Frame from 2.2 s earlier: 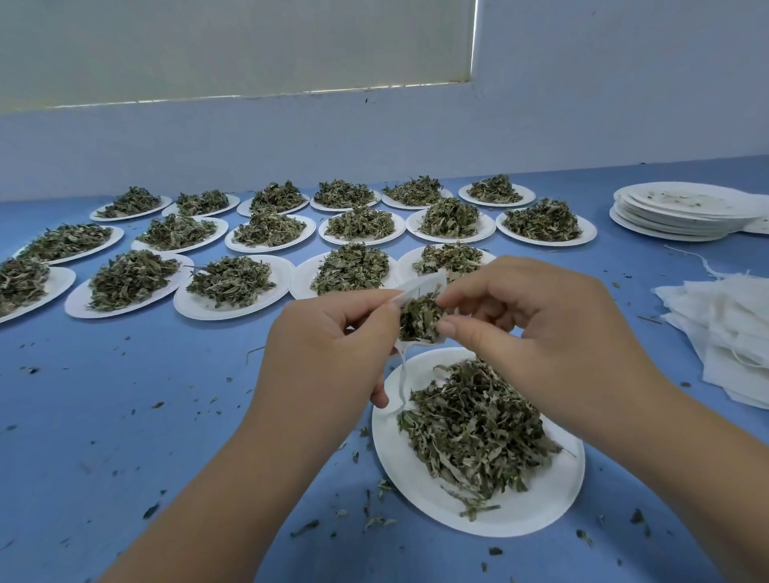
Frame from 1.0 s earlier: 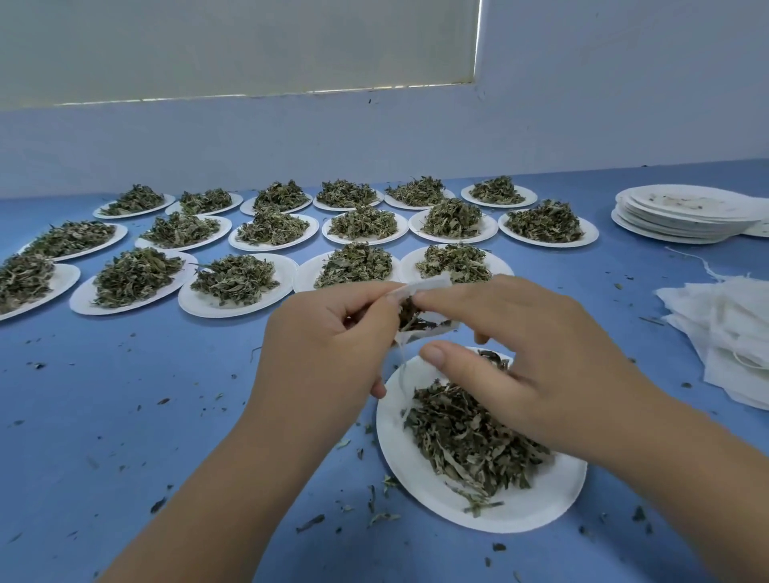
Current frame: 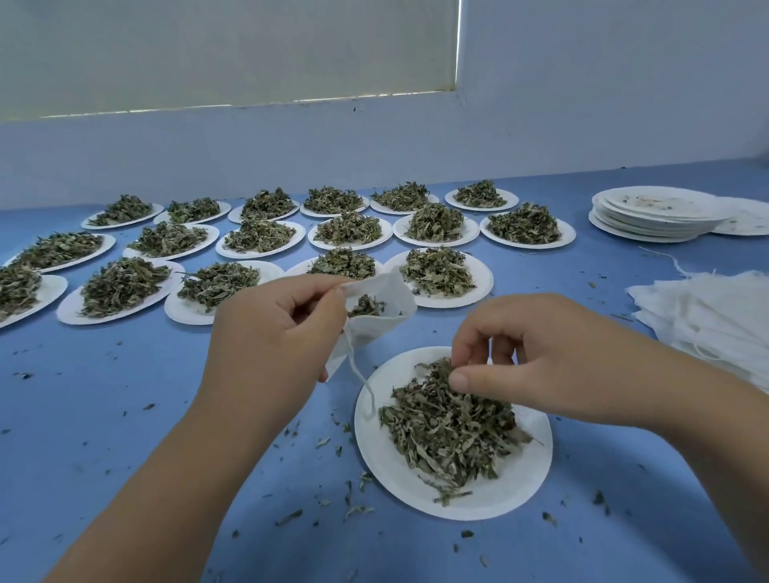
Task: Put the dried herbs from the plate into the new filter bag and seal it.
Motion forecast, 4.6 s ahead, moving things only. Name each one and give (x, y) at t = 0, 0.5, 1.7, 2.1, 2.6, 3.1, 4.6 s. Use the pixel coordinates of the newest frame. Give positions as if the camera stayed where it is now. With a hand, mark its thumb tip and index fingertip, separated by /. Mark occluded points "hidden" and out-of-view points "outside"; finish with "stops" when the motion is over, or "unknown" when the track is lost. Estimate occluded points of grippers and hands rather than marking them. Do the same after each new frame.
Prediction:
white drawstring filter bag: (370, 313) (373, 307) (406, 334) (411, 341) (413, 336) (417, 345) (412, 338)
dried green herbs: (449, 426) (445, 423) (453, 394) (455, 387) (446, 386) (440, 389) (438, 398)
left hand: (341, 289)/(371, 286) (343, 286)/(369, 282) (374, 318)/(398, 317) (381, 321)/(400, 330) (408, 333)/(425, 336) (408, 332)/(424, 346) (386, 308)/(412, 315)
right hand: (447, 381)/(451, 371) (437, 467)/(417, 395) (467, 350)/(464, 348) (464, 333)/(461, 335) (426, 353)/(409, 344) (414, 358)/(416, 334) (413, 404)/(420, 283)

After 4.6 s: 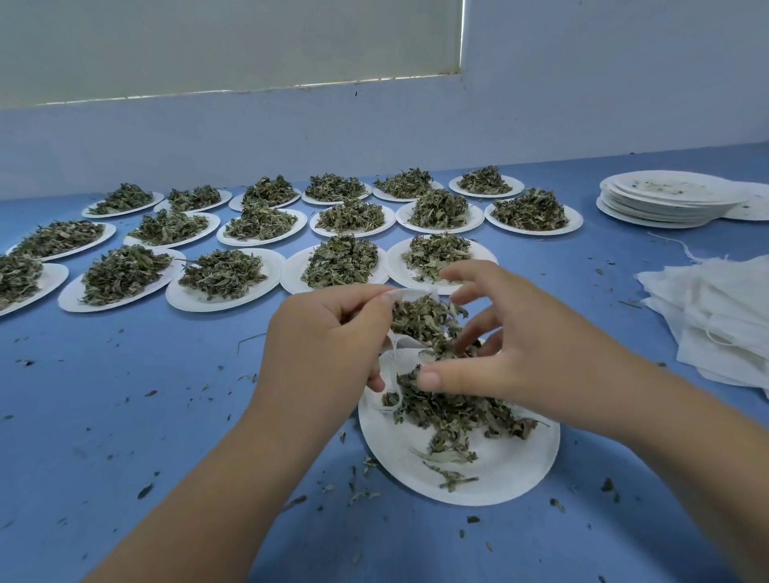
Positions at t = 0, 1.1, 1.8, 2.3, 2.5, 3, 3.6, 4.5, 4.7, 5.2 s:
white drawstring filter bag: (417, 322) (416, 321) (402, 307) (404, 317) (405, 312) (414, 318) (379, 295) (386, 299) stops
dried green herbs: (445, 382) (442, 381) (443, 410) (443, 410) (443, 410) (443, 410) (443, 410) (438, 414) (445, 419) (438, 416)
left hand: (390, 292)/(417, 298) (405, 296)/(443, 298) (378, 278)/(413, 274) (390, 290)/(424, 286) (385, 282)/(424, 272) (392, 287)/(424, 278) (343, 257)/(371, 246) (347, 263)/(379, 257) (347, 265)/(379, 258) (353, 268)/(383, 263)
right hand: (419, 387)/(425, 266) (421, 337)/(420, 304) (441, 324)/(421, 301) (419, 350)/(392, 318) (424, 349)/(401, 301) (402, 366)/(385, 347) (447, 507)/(388, 361) (430, 427)/(381, 393) (431, 477)/(381, 378) (432, 445)/(383, 403)

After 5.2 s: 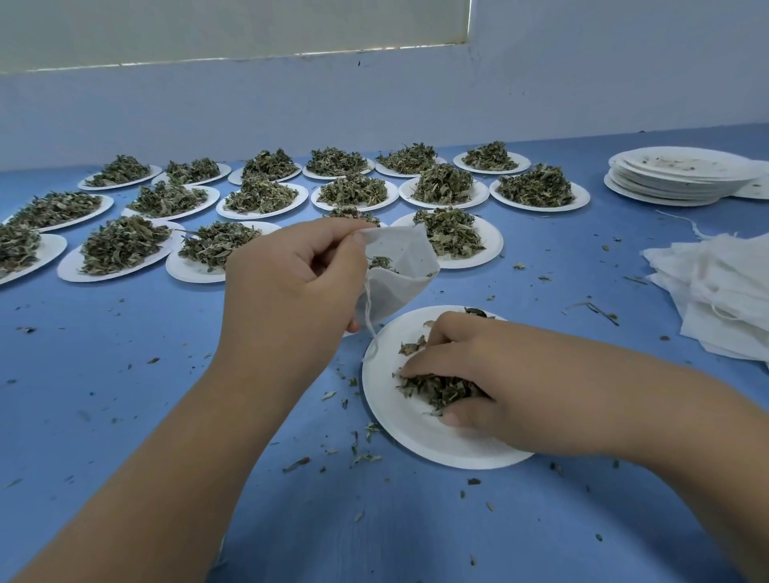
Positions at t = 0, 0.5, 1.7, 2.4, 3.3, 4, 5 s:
white drawstring filter bag: (395, 269) (382, 261) (417, 291) (429, 300) (429, 303) (417, 290) (400, 270)
dried green herbs: (440, 385) (438, 384) (482, 308) (453, 298) (452, 307) (478, 356) (478, 356)
left hand: (357, 232)/(388, 227) (340, 227)/(373, 218) (385, 257)/(411, 255) (414, 278)/(423, 297) (418, 283)/(453, 295) (393, 261)/(426, 271) (361, 235)/(392, 229)
right hand: (434, 412)/(386, 371) (429, 395)/(389, 378) (454, 294)/(438, 281) (416, 318)/(426, 279) (428, 306)/(424, 299) (432, 328)/(435, 259) (503, 418)/(452, 313)

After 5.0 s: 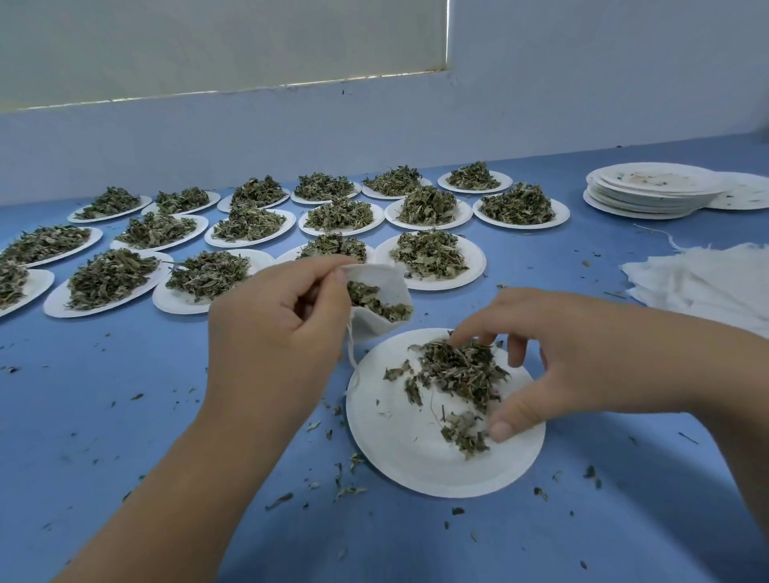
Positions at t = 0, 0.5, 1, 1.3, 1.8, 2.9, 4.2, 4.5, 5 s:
white drawstring filter bag: (376, 301) (377, 301) (371, 298) (387, 317) (408, 328) (395, 323) stops
dried green herbs: (459, 379) (456, 385) (450, 388) (461, 356) (428, 332) (402, 320) (447, 368) (466, 390) (460, 390)
left hand: (336, 269)/(367, 261) (334, 268)/(366, 261) (328, 264)/(354, 252) (355, 280)/(377, 273) (391, 304)/(414, 299) (376, 293)/(404, 301) (375, 294)/(404, 297) (375, 295)/(405, 297) (369, 293)/(396, 300)
right hand: (480, 447)/(430, 340) (445, 436)/(414, 375) (450, 392)/(420, 394) (451, 369)/(426, 357) (407, 344)/(409, 327) (412, 335)/(390, 317) (427, 465)/(455, 398) (448, 449)/(461, 403) (456, 407)/(449, 397)

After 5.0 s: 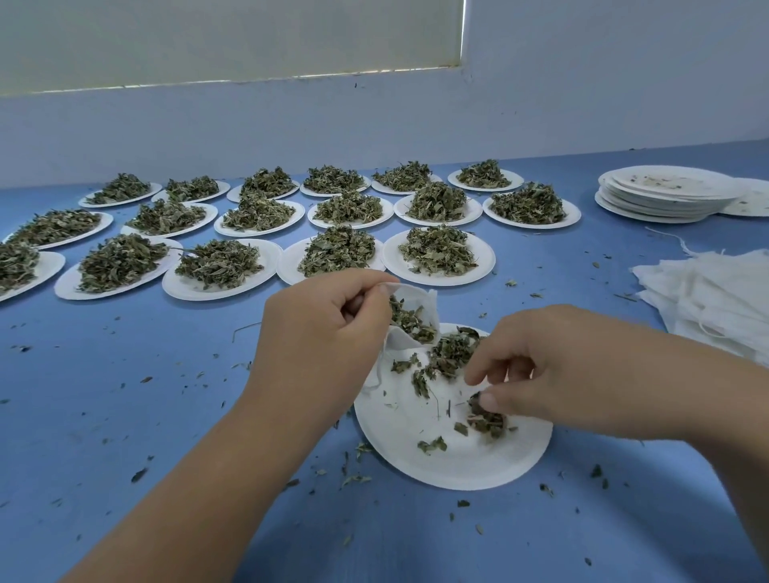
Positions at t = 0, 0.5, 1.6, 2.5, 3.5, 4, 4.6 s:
white drawstring filter bag: (411, 317) (412, 318) (413, 324) (415, 324) (395, 305) stops
dried green herbs: (469, 385) (478, 406) (457, 311) (420, 322) (423, 376) (433, 392) (445, 406)
left hand: (381, 284)/(408, 292) (382, 285)/(411, 295) (383, 291)/(408, 301) (398, 291)/(433, 289) (362, 268)/(390, 261) stops
right hand: (464, 401)/(457, 391) (462, 430)/(449, 404) (444, 324)/(439, 319) (418, 319)/(403, 319) (428, 369)/(427, 365) (387, 416)/(396, 389) (403, 430)/(384, 407)

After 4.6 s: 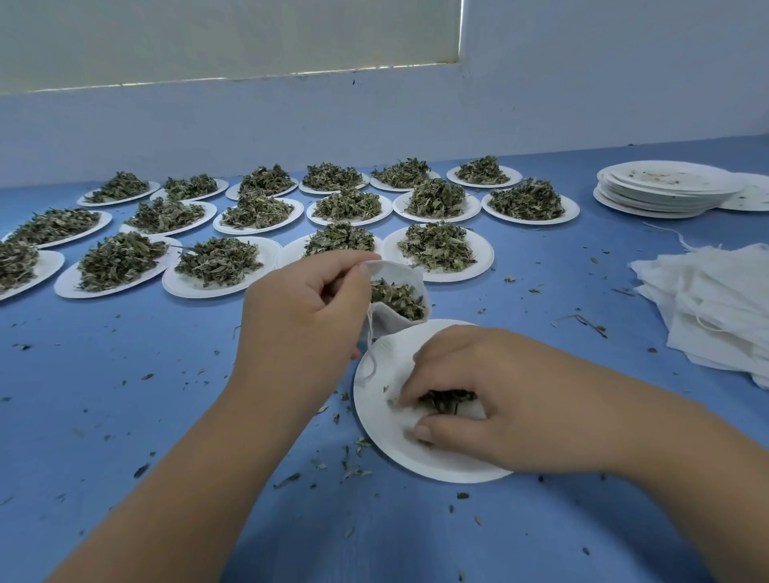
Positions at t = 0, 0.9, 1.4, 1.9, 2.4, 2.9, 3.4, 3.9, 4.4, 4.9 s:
white drawstring filter bag: (395, 299) (397, 300) (398, 301) (403, 306) (413, 312) (418, 318) (420, 324) (416, 309) (408, 309) (407, 310)
dried green herbs: (445, 400) (441, 406) (438, 404) (454, 353) (447, 302) (430, 306) (431, 325) (417, 308) stops
left hand: (364, 264)/(386, 258) (364, 263)/(389, 257) (367, 264)/(392, 258) (375, 272)/(403, 270) (389, 279)/(413, 282) (404, 287)/(439, 280) (404, 292)/(440, 294) (389, 272)/(416, 278) (383, 270)/(409, 268) (390, 276)/(417, 274)
right hand: (403, 424)/(384, 401) (419, 412)/(388, 398) (422, 400)/(410, 404) (432, 367)/(424, 355) (431, 309)/(433, 293) (417, 325)/(426, 300) (428, 314)/(412, 317) (465, 260)/(457, 255) (440, 300)/(437, 320) (425, 293)/(414, 304)

